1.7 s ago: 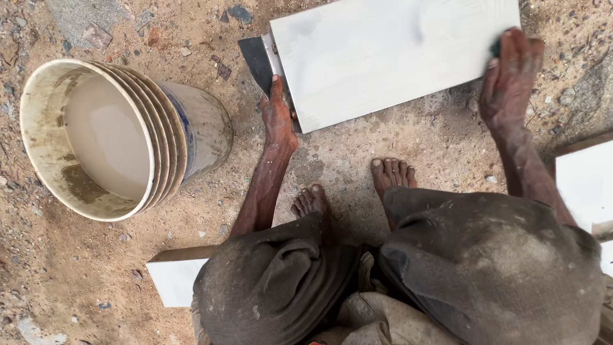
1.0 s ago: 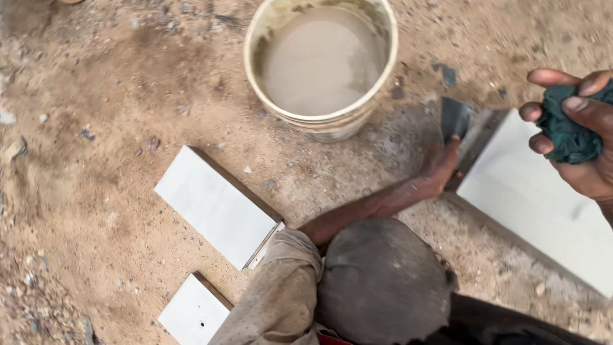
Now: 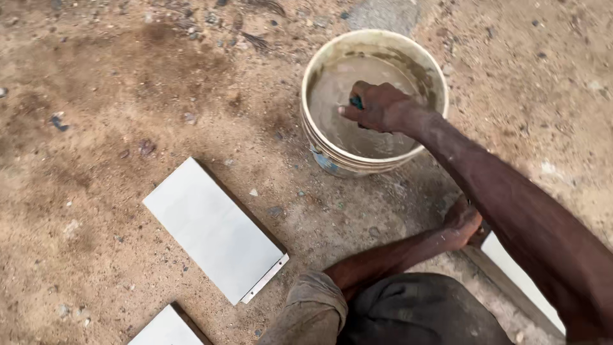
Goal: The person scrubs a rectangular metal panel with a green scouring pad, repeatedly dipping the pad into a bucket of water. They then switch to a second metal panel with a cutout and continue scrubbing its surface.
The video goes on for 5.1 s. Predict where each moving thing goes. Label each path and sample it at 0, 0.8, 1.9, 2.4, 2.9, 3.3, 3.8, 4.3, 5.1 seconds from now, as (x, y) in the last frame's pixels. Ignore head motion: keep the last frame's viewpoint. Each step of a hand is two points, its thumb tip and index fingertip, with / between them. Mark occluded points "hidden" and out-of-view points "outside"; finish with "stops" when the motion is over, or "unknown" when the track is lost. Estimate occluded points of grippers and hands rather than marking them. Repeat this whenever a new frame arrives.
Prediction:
green scouring pad: (357, 102) hidden (564, 259) (600, 274) outside (559, 251) outside (538, 238) outside
white box-shaped metal panel: (517, 278) (523, 272) (521, 249) (530, 259) (536, 280) (587, 327) (530, 300) (569, 313) (503, 274)
dark gray sandpaper sheet: (473, 179) (464, 185) (427, 191) (457, 185) (464, 194) (484, 228) (442, 207) (462, 215) (423, 187)
left hand: (489, 193)/(474, 190) (464, 208)/(462, 209) (438, 207)/(443, 214) (458, 206)/(451, 206) (466, 213)/(460, 208) (480, 237)/(471, 234) (446, 223)/(443, 223) (462, 229)/(457, 222) (427, 207)/(415, 212)
right hand: (344, 111)/(365, 110) (505, 219)/(494, 208) (583, 265)/(574, 255) outside outside (571, 278)/(572, 253) outside (546, 267)/(539, 243) outside

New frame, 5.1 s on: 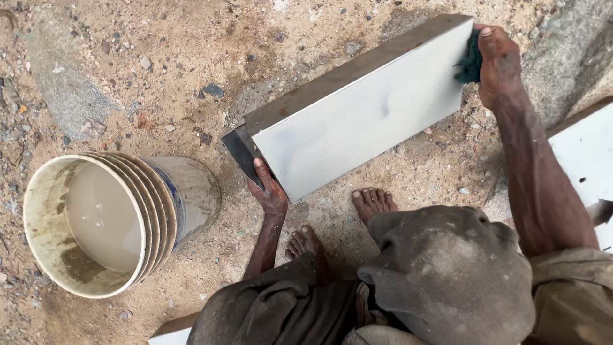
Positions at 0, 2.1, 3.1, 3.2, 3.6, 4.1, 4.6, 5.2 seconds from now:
green scouring pad: (470, 59) (471, 48) (72, 176) (74, 181) (83, 200) (285, 135) (403, 95) (337, 93)
white box-shaped metal panel: (362, 107) (358, 71) (336, 91) (336, 93) (329, 95) (345, 89) (349, 113) (347, 113)
dark gray sandpaper sheet: (241, 153) (246, 126) (265, 94) (265, 94) (256, 97) (259, 121) (237, 151) (239, 151)
left hand: (259, 162)/(270, 164) (258, 126)/(270, 124) (277, 106)/(293, 101) (277, 106)/(294, 101) (267, 108)/(286, 100) (274, 132)/(292, 138) (254, 162)/(267, 163) (258, 160)/(271, 167)
right hand: (497, 31)/(479, 36) outside (49, 200)/(63, 180) (55, 201)/(64, 181) (63, 213)/(57, 197) (266, 143)/(261, 125) (395, 104)/(390, 79) (339, 94)/(332, 66)

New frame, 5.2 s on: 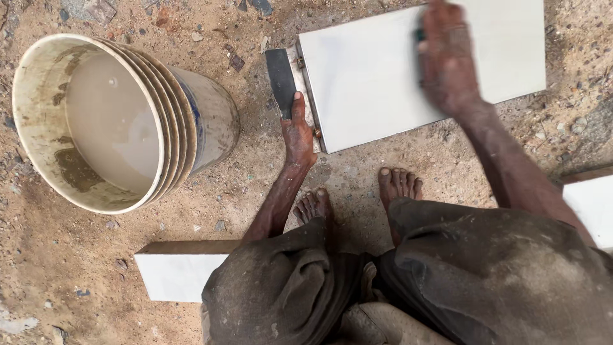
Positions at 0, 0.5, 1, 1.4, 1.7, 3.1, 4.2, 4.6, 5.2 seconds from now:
green scouring pad: (420, 43) (305, 31) (547, 60) (430, 148) (444, 120) (454, 19) (328, 114) (296, 141) (329, 143)
white box-shaped metal panel: (417, 72) (423, 62) (415, 69) (423, 64) (446, 19) outside outside hidden hidden
dark gray sandpaper sheet: (280, 80) (289, 73) (276, 75) (281, 69) (270, 35) outside (335, 65) (303, 102) (343, 102)
white metal panel with cutout: (592, 209) (592, 209) (592, 209) (592, 209) (592, 209) (592, 209) (592, 209) (604, 243) (607, 240)
left hand: (298, 97)/(308, 109) (303, 95)/(314, 99) (297, 95)/(305, 97) (297, 91)/(284, 105) (290, 59)/(278, 76) outside (327, 84)/(319, 81) (296, 115)/(298, 114) (327, 121)/(329, 136)
right hand: (423, 45)/(428, 7) (322, 83)/(311, 50) (547, 74)/(548, 52) (472, 118)/(440, 119) (470, 81)/(453, 80) outside (443, 129)/(451, 100) (522, 259)/(578, 257) (395, 195)/(397, 167)

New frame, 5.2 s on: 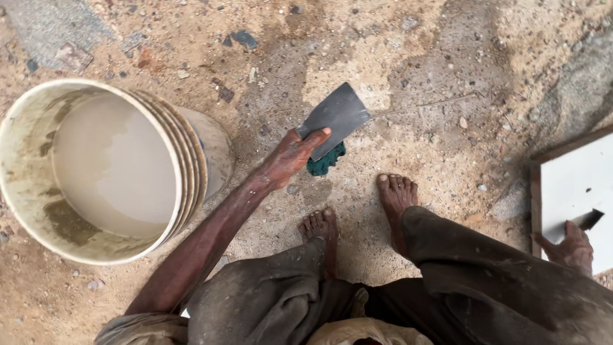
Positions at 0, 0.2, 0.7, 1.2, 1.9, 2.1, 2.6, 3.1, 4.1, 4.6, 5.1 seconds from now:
green scouring pad: (327, 159) (325, 147) (249, 161) (272, 184) (196, 75) (154, 148) (153, 145) (318, 133) (288, 140) (343, 61) (466, 53)
dark gray sandpaper sheet: (334, 119) (327, 100) (221, 105) (244, 135) (113, 142) (76, 189) (94, 183) (244, 179) (271, 158) (291, 154) (288, 157)
white metal panel with cutout: (579, 206) (569, 197) (413, 89) (391, 86) (380, 100) stops
left hand: (323, 138)/(324, 153) (317, 123)/(322, 127) (211, 152)/(223, 136) (237, 176)/(253, 160) (117, 204)/(150, 153) (76, 204)/(73, 178) (107, 201)/(105, 188) (231, 212)/(226, 194) (275, 165)/(286, 156) (290, 167)/(295, 168) (289, 170)/(286, 167)
right hand: (389, 200)/(385, 174) (401, 194)/(399, 165) (411, 151)/(410, 121) (390, 142)/(383, 111) (211, 102)/(177, 73) (177, 145)/(151, 130) (173, 163)/(141, 140) (319, 151)/(304, 127) (303, 133)/(283, 129) (354, 66)/(348, 42) (470, 34)/(469, 22)

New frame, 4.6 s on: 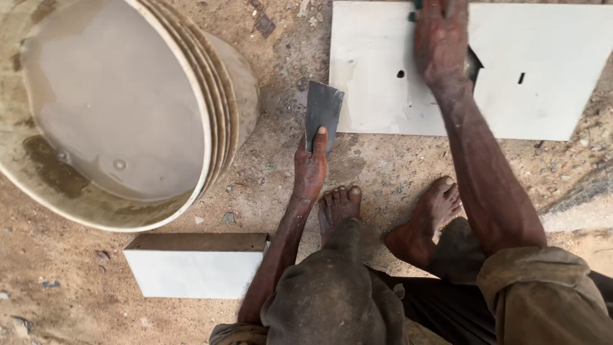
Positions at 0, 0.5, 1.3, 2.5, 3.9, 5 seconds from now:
green scouring pad: (417, 10) (576, 36) (583, 39) (409, 106) (574, 14) hidden
dark gray sandpaper sheet: (323, 115) (320, 119) (329, 121) (339, 113) (335, 118) (350, 94)
left hand: (321, 132)/(322, 131) (320, 135)/(314, 128) (327, 137)/(316, 123) (335, 131)/(323, 116) (334, 133)/(322, 117) (351, 116)/(361, 106)
right hand: (428, 19)/outside (596, 11)/outside (594, 34)/(600, 6) (390, 123)/(388, 104) (576, 10)/outside (397, 101)/(390, 77)

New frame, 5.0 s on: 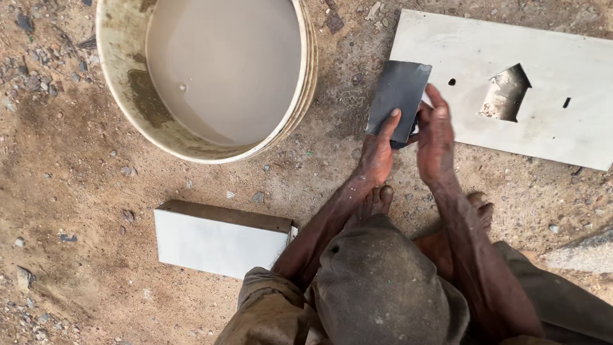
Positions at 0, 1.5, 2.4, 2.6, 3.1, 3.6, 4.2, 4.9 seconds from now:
green scouring pad: hidden (573, 155) (448, 92) stops
dark gray sandpaper sheet: (398, 100) (580, 143) (554, 85) (528, 166) (528, 142) (555, 64) (524, 173) (528, 166)
left hand: (397, 118)/(405, 114) (582, 163)/(591, 153) (447, 106)/(456, 96) stops
right hand: (448, 106)/(442, 86) (527, 141)/(566, 140) (542, 88)/(569, 100) (525, 140)/(552, 153) (520, 127)/(555, 140) (533, 86)/(586, 76) (520, 151)/(556, 161) (520, 145)/(553, 156)

